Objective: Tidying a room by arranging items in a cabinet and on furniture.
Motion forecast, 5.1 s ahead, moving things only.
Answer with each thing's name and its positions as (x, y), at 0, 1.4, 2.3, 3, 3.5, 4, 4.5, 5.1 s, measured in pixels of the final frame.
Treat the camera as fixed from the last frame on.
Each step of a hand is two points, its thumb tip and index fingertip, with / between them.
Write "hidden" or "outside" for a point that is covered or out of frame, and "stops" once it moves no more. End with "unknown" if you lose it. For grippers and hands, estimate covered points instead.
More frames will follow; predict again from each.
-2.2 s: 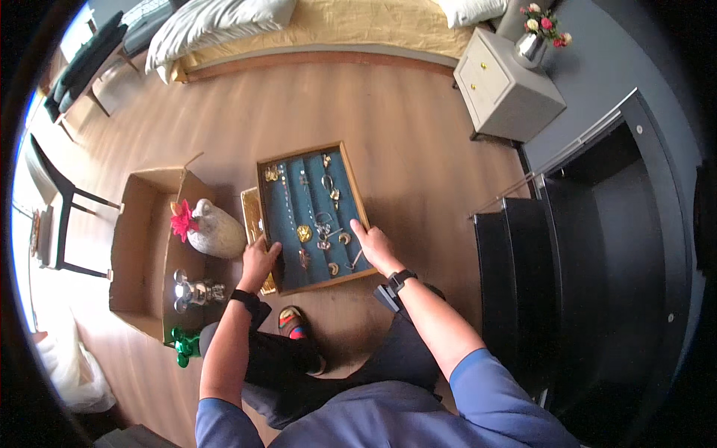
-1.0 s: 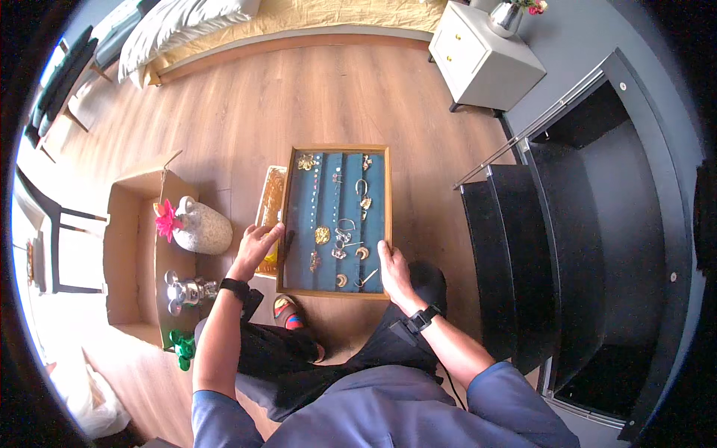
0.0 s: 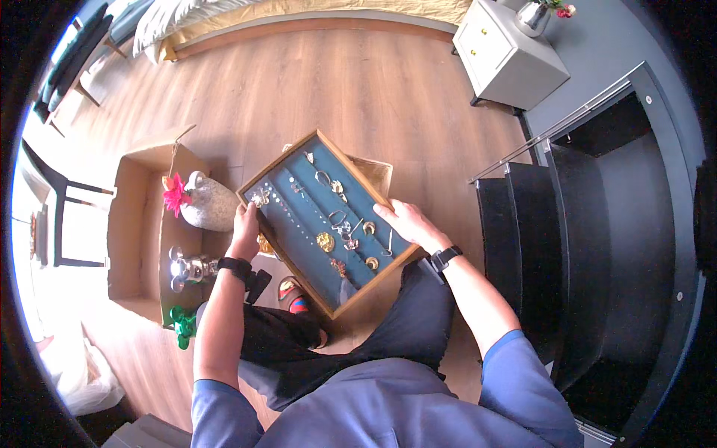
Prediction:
wooden jewelry display box: (326, 220) (337, 205) (331, 200) (332, 199) (333, 200) (334, 199) (336, 199) (395, 219)
left hand: (254, 203)/(255, 203) (262, 208)/(242, 195) (255, 208)/(244, 200) (256, 203)/(245, 198) (257, 204)/(247, 199) (257, 204)/(247, 199) (259, 205)/(248, 199) (297, 205)/(298, 200)
right hand: (376, 208)/(390, 214) (419, 205)/(421, 200) (395, 208)/(401, 207) (396, 209)/(403, 206) (397, 208)/(404, 206) (397, 208)/(404, 209) (402, 208)/(403, 209) (466, 256)/(444, 252)

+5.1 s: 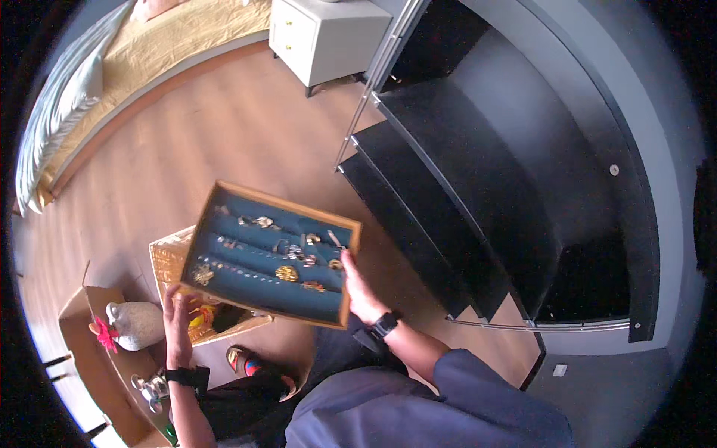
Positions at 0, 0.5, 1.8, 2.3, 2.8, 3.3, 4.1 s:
wooden jewelry display box: (271, 253) (417, 248) (430, 257) (438, 240) (441, 235) stops
left hand: (179, 294)/(180, 287) (270, 334)/(257, 324) (266, 328)/(252, 324) stops
right hand: (348, 253)/(330, 259) (466, 281)/(445, 276) (448, 303)/(427, 300) (460, 293)/(432, 291) (449, 258)/(424, 252) (452, 252)/(429, 250) (457, 250)/(430, 255)

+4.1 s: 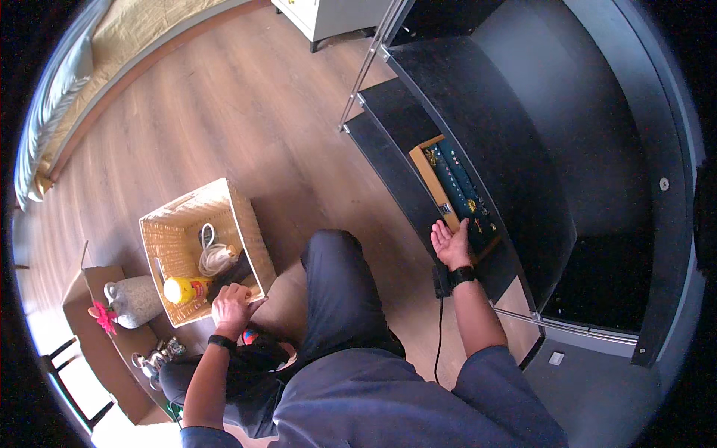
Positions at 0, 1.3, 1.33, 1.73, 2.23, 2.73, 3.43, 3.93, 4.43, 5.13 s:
woven wicker basket: (206, 251) (206, 251) (206, 251) (206, 251) (206, 251) (206, 251) (200, 253) (208, 251) (260, 220) (290, 198)
left hand: (264, 301)/(247, 298) (262, 301)/(247, 298) (262, 301)/(247, 298) (262, 301)/(247, 298) (263, 300)/(246, 298) (263, 300)/(246, 298) (269, 300)/(251, 293) (161, 295)/(169, 292) (211, 257)/(222, 259) (235, 218)/(244, 223)
right hand: (469, 220)/(441, 222) (477, 237)/(456, 239) (477, 237)/(456, 239) (485, 247)/(463, 252) (483, 247)/(462, 249) (460, 236)/(435, 242) (248, 259)/(257, 257) (266, 259)/(263, 248) (322, 215)/(324, 213) (350, 209)/(349, 205)

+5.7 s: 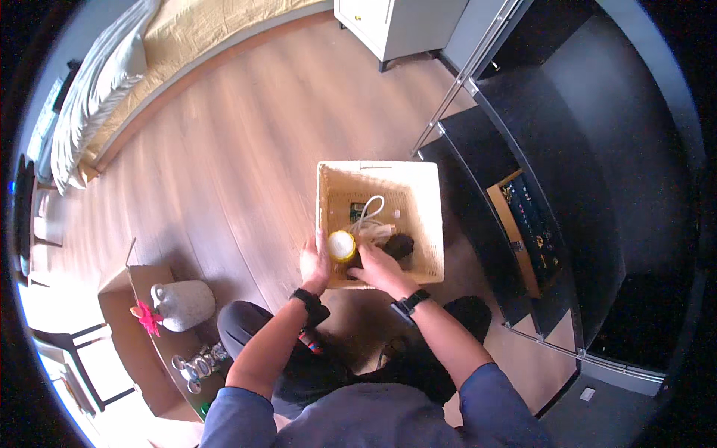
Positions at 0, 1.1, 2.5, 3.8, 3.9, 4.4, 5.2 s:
woven wicker basket: (379, 224) (365, 218) (361, 221) (376, 221) (378, 220) (379, 223) (367, 224)
yellow spray can: (343, 248) (620, 305) (634, 318) stops
small white appliance with cord: (375, 232) (375, 232) (375, 232) (357, 238) (357, 238) (376, 216) (605, 264)
left hand: (320, 232)/(324, 242) (301, 222)/(315, 237) (307, 230)/(308, 236) (318, 230)/(322, 245) (320, 228)/(324, 243) (315, 227)/(321, 244) (306, 226)/(311, 246)
right hand: (352, 271)/(356, 240) (563, 304)/(594, 275) (605, 315)/(614, 322) (375, 254)/(378, 235) (369, 254)/(373, 241) (398, 220)/(403, 227) (613, 296)/(602, 293)

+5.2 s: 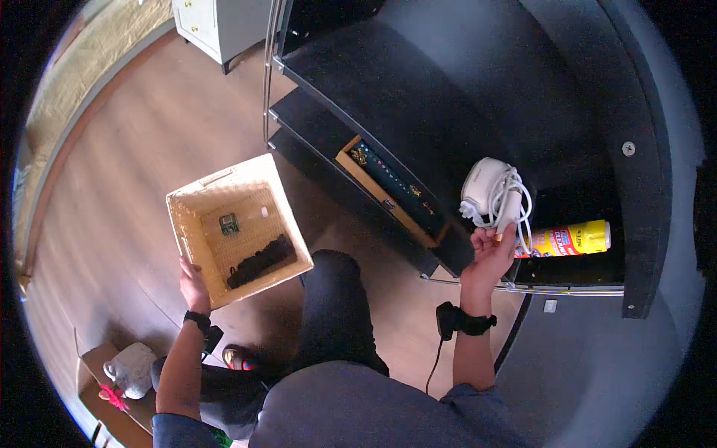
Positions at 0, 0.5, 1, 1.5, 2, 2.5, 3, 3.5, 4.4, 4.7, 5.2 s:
woven wicker basket: (239, 231) (239, 232) (238, 232) (237, 230) (238, 230) (240, 267) stops
black folded umbrella: (260, 261) (260, 261) (260, 261) (260, 261) (260, 261) (260, 261) (260, 261) (260, 293) (262, 298) (256, 298) (286, 263)
left hand: (183, 257)/(198, 271) (182, 258)/(198, 272) (182, 258)/(198, 272) (181, 259)/(196, 271) (194, 265)/(197, 269) (195, 292)/(203, 303) stops
right hand: (514, 226)/(501, 225) (520, 205)/(520, 199) (525, 219)/(522, 210) (511, 244)/(516, 235) (279, 287)/(281, 271) (273, 333)/(285, 316) (247, 299)/(249, 289) (279, 290)/(273, 276) (276, 300)/(279, 289) (255, 305)/(264, 295) (312, 293)/(316, 259)

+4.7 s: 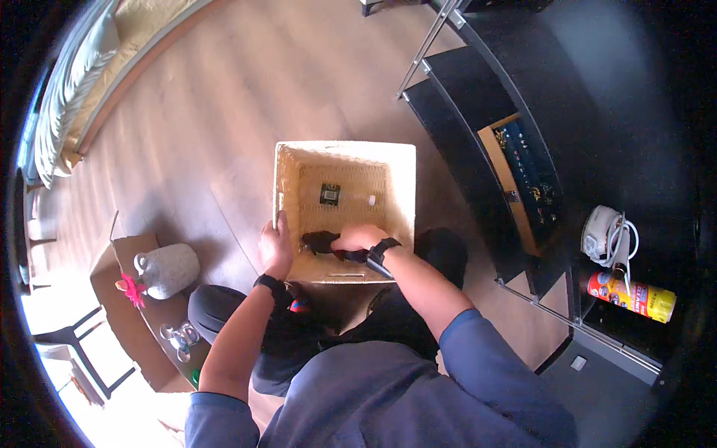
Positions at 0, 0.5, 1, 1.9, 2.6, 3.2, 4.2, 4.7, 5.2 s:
woven wicker basket: (345, 211) (341, 210) (338, 207) (332, 206) stops
black folded umbrella: (339, 244) (406, 217) (531, 250) (443, 242) (448, 252) (438, 276) (536, 287) (547, 267) (553, 271)
right hand: (337, 251)/(348, 243) (423, 257)/(432, 224) (513, 268)/(507, 219) (436, 236)/(451, 212) (480, 238)/(500, 223) (459, 303)/(474, 279) (507, 298)/(509, 303) (530, 279)/(546, 280) (412, 258)/(437, 233)

